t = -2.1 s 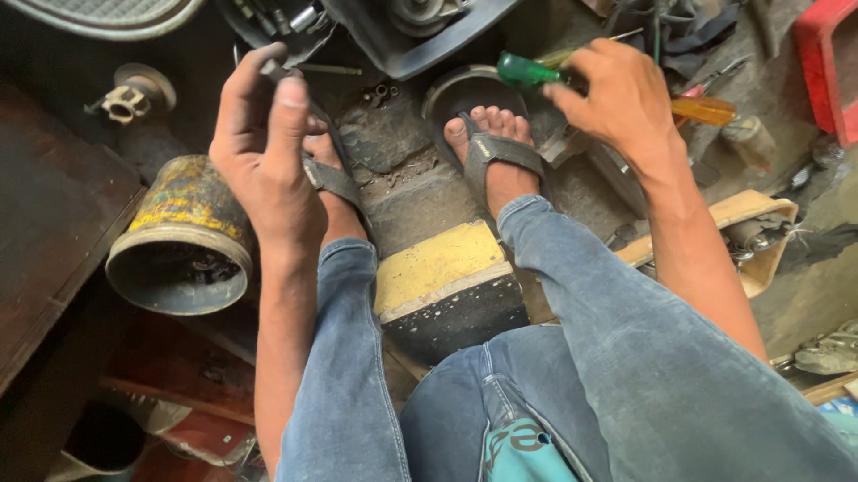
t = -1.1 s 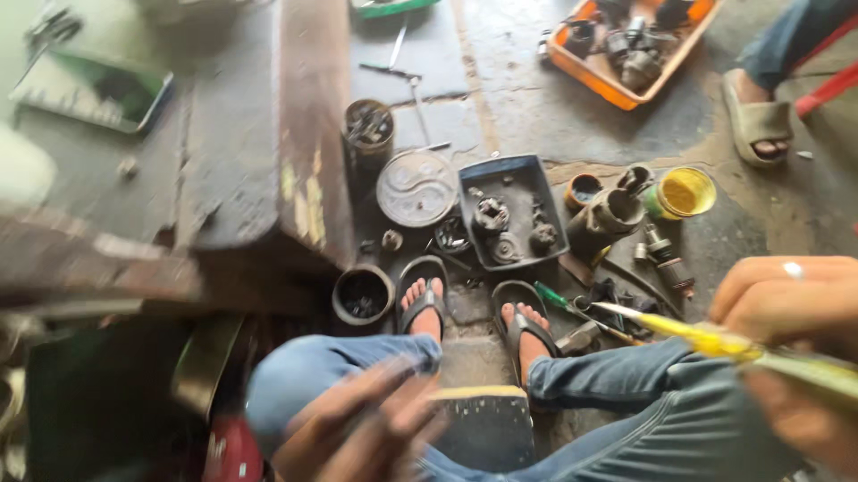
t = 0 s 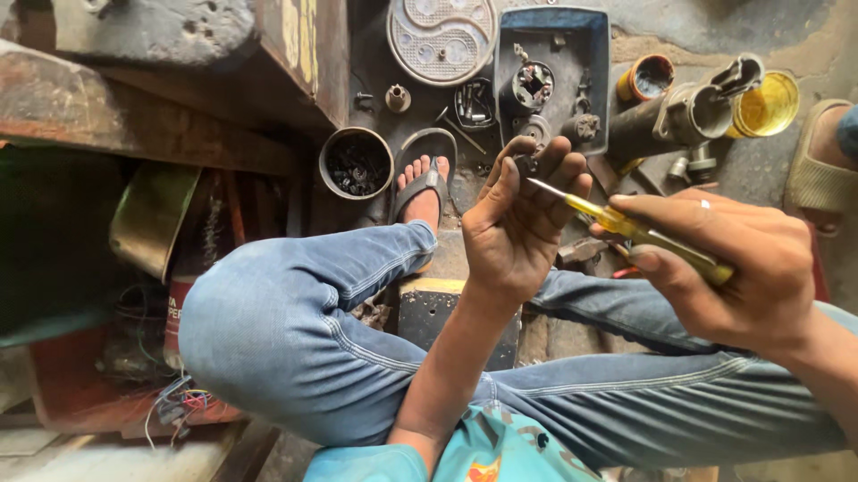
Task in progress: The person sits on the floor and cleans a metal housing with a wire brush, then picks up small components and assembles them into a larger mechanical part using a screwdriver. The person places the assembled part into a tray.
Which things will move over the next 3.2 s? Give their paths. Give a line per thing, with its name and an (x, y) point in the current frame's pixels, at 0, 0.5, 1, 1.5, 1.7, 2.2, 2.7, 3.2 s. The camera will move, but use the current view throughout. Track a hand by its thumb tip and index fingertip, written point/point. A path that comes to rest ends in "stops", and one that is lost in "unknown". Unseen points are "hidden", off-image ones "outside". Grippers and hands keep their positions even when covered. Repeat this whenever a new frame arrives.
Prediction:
small yellow-handled screwdriver: (623, 225) (608, 231) (558, 214) (590, 196) (604, 202) (602, 223) (590, 257) (625, 210)
small black brush holder: (524, 165) (519, 166) (506, 186) (520, 174) (556, 195) (552, 207) (539, 187) (502, 179)
left hand: (500, 167)/(526, 147) (498, 173)/(523, 150) (496, 187)/(514, 168) (504, 172)/(522, 153) (540, 182)/(565, 181) (547, 196)/(564, 198) (530, 182)/(548, 183) (488, 176)/(496, 165)
right hand: (632, 246)/(631, 192) (597, 254)/(607, 200) (595, 263)/(583, 216) (614, 229)/(597, 191) (619, 215)/(593, 193) (611, 243)/(579, 211) (615, 272)/(576, 240) (642, 241)/(616, 201)

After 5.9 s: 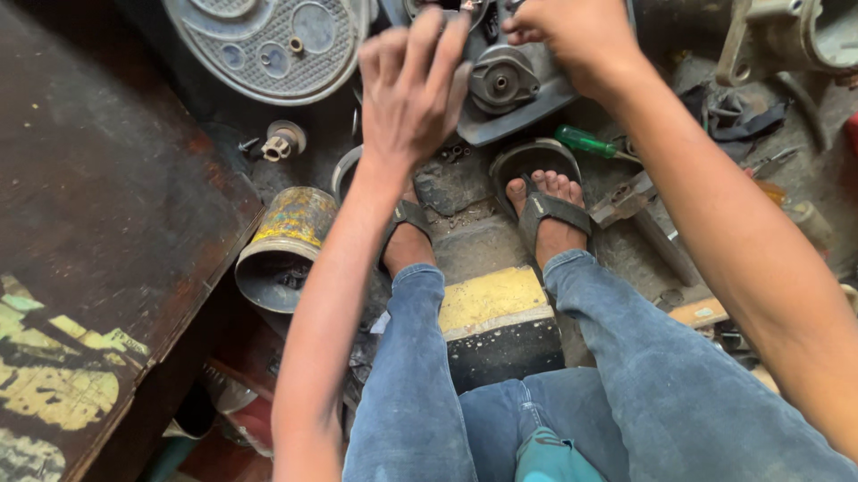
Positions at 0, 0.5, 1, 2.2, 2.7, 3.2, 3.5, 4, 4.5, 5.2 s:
small black brush holder: hidden hidden hidden (593, 103) hidden hidden hidden hidden hidden (545, 98)
round metal end cover: (503, 80) (503, 80) (505, 86) hidden (396, 117) (392, 126) (405, 122) (493, 108) (505, 83) (499, 69)
small black brush holder: hidden (405, 115) hidden hidden hidden hidden hidden hidden hidden (482, 115)
left hand: (462, 61)/(464, 6) (406, 68)/(408, 53) (489, 107)/(502, 58) unknown

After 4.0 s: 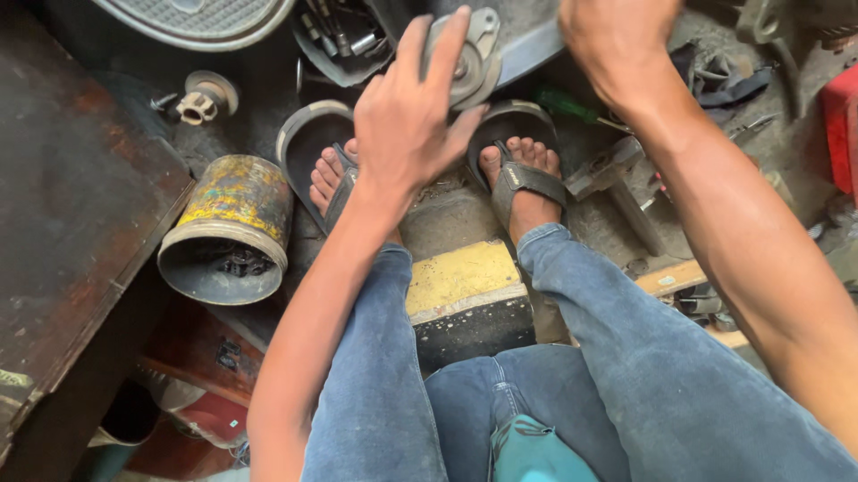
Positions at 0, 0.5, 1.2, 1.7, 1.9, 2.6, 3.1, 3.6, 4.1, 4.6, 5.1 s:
small black brush holder: hidden hidden (526, 48) (517, 67) (497, 57) (468, 51) hidden hidden hidden hidden hidden
round metal end cover: (464, 60) (477, 29) (470, 12) stops
left hand: (474, 113)/(456, 14) (495, 69)/outside (462, 75)/(445, 25) (468, 89)/(451, 42) (468, 90)/(451, 41) (440, 83)/(435, 39) (428, 67)/(436, 30) (423, 78)/(427, 48) (434, 73)/(420, 39) (376, 47)/(360, 3) (410, 82)/(406, 33)

